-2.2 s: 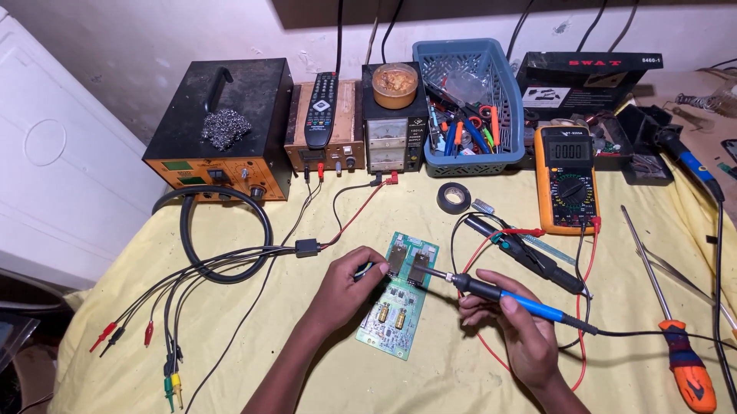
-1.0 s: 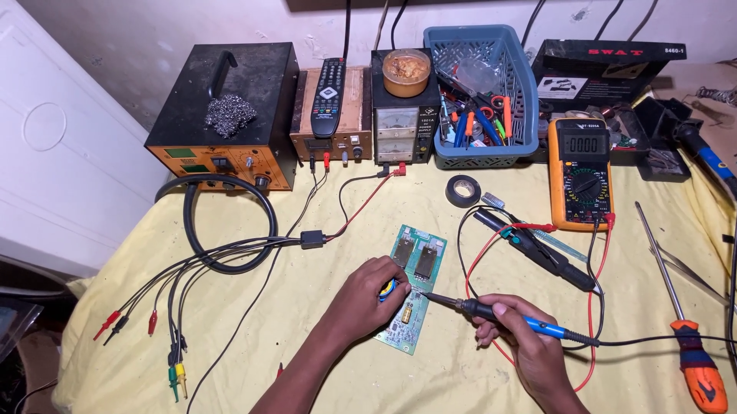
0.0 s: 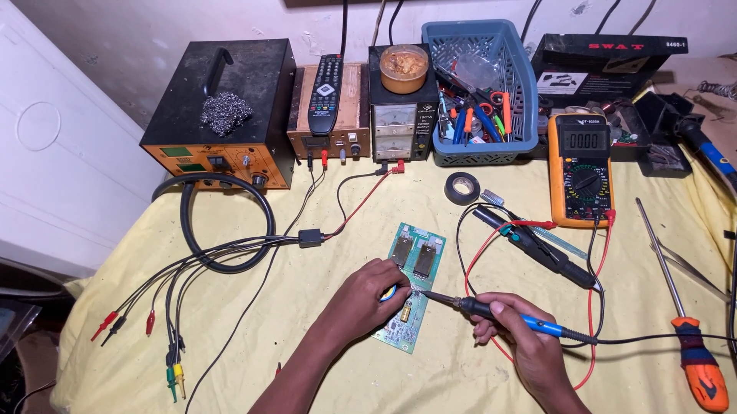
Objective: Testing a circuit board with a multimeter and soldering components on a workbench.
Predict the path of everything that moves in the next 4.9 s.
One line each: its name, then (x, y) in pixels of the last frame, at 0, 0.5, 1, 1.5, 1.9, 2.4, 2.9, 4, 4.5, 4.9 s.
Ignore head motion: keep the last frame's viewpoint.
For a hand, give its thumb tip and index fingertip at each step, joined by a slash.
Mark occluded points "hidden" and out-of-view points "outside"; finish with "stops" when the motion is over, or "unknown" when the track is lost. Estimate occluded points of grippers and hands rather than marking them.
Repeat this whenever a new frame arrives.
blue and black soldering iron: (500, 313) (499, 313) (500, 315) (500, 315) (500, 315) (500, 316) (500, 317) (499, 317) (503, 316) (514, 312)
blue and yellow solder wire spool: (388, 292) (388, 293) (388, 293) (389, 294) (389, 294) (389, 294) (382, 284) (379, 280) (371, 275) (371, 275)
left hand: (409, 290)/(405, 290) (408, 289)/(405, 289) (407, 289)/(404, 290) (408, 289)/(404, 292) (408, 289)/(404, 292) (410, 290)/(405, 292) (398, 278)/(398, 281) (399, 272)/(398, 275) (395, 273)/(380, 271) (392, 277)/(383, 265)
right hand: (497, 305)/(479, 299) (496, 307)/(478, 299) (494, 309)/(477, 301) (493, 308)/(476, 300) (494, 309)/(476, 301) (493, 309)/(475, 301) (492, 310)/(474, 302) (489, 312)/(472, 303) (500, 311)/(481, 303) (518, 308)/(495, 293)

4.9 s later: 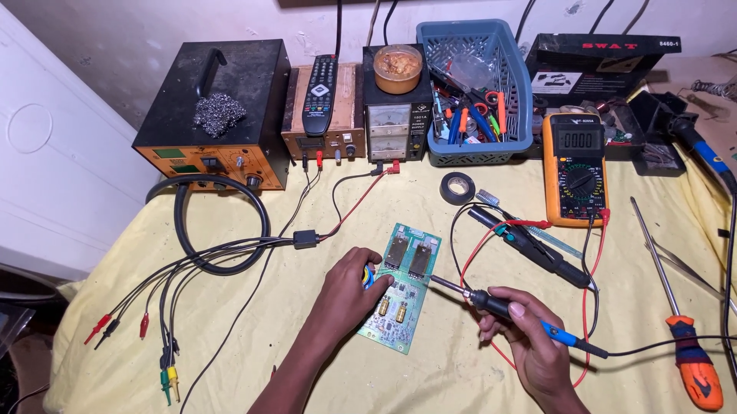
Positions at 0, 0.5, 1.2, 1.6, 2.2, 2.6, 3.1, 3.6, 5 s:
blue and black soldering iron: (510, 312) (515, 311) (480, 335) (465, 346) (462, 351) stops
blue and yellow solder wire spool: (367, 276) (363, 268) (360, 246) (367, 295) (382, 304) (388, 306) (389, 306) (389, 306) (376, 294)
left hand: (388, 278)/(379, 265) (379, 270)/(383, 254) (386, 244)/(376, 248) (382, 290)/(382, 291) (396, 295)/(394, 294) (396, 297)/(395, 295) (396, 297)/(395, 296) (398, 298)/(396, 294) (386, 280)/(385, 281)
right hand: (513, 308)/(490, 293) (518, 306)/(495, 290) (474, 345)/(465, 318) (458, 356)/(448, 330) (455, 359)/(441, 338) stops

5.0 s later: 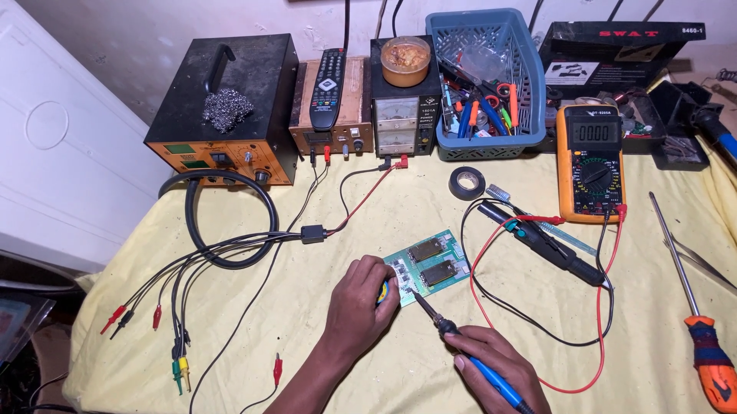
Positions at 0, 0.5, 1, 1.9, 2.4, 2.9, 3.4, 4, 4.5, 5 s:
blue and yellow solder wire spool: (382, 291) (382, 292) (373, 286) (390, 298) (397, 300) (399, 300) (394, 296) (381, 286) stops
left hand: (393, 278)/(391, 279) (395, 280)/(397, 278) (383, 275)/(382, 278) (400, 290)/(400, 287) (402, 294)/(404, 289) (405, 294)/(405, 288) (400, 287)/(401, 282) (387, 276)/(389, 273) stops

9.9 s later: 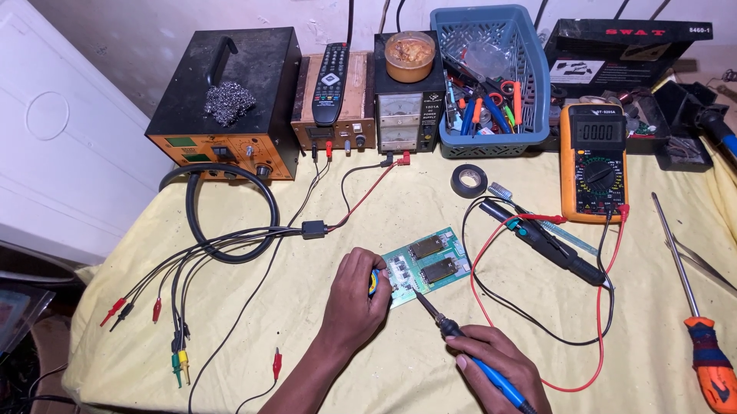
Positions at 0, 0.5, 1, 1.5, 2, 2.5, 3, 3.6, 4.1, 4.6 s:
blue and black soldering iron: (466, 352) (465, 348) (464, 350) (466, 350) (465, 349) (465, 350) (466, 349) (465, 349) (474, 350) (463, 325)
blue and yellow solder wire spool: (373, 282) (376, 283) (368, 277) (370, 281) (366, 283) (360, 265) (365, 278) (379, 288) (381, 297) (400, 319)
left hand: (381, 271)/(382, 275) (385, 272)/(387, 274) (377, 268)/(376, 266) (381, 268)/(385, 270) (382, 270)/(382, 274) (369, 255)/(374, 255) (384, 268)/(385, 274) (395, 280)/(397, 281) (402, 299)/(386, 279) (421, 324)/(402, 305)
right hand: (462, 361)/(446, 342) (458, 357)/(444, 336) (460, 360)/(444, 339) (459, 357)/(446, 335) (459, 357)/(444, 336) (459, 358)/(445, 336) (458, 359)/(444, 336) (458, 358)/(444, 337) (465, 362)/(456, 334) (426, 334)/(438, 331)

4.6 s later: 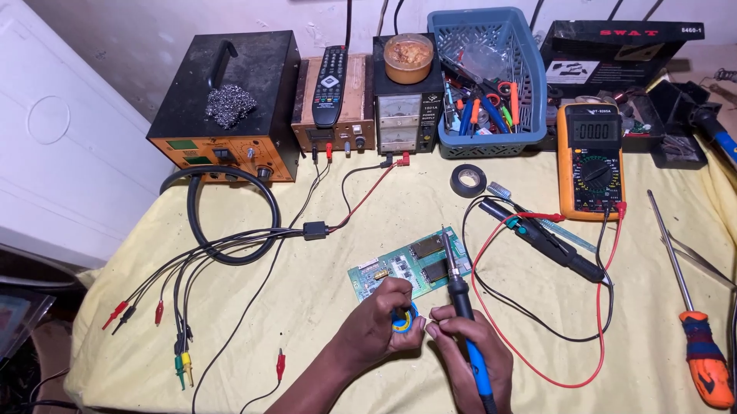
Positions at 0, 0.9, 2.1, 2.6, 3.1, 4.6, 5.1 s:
blue and black soldering iron: (466, 322) (460, 318) (474, 320) (472, 343) stops
blue and yellow solder wire spool: (403, 317) (395, 315) (377, 287) (380, 292) (382, 296) (388, 299) (389, 299)
left hand: (424, 322)/(405, 304) (413, 318)/(410, 296) (405, 287)/(402, 286) (395, 283)/(391, 288) (394, 290)/(390, 293) stops
right hand: (429, 332)/(441, 328) (425, 332)/(435, 323) (472, 348)/(463, 298) (467, 348)/(459, 315) (468, 350)/(457, 316) (462, 347)/(451, 315) (461, 348)/(451, 314)

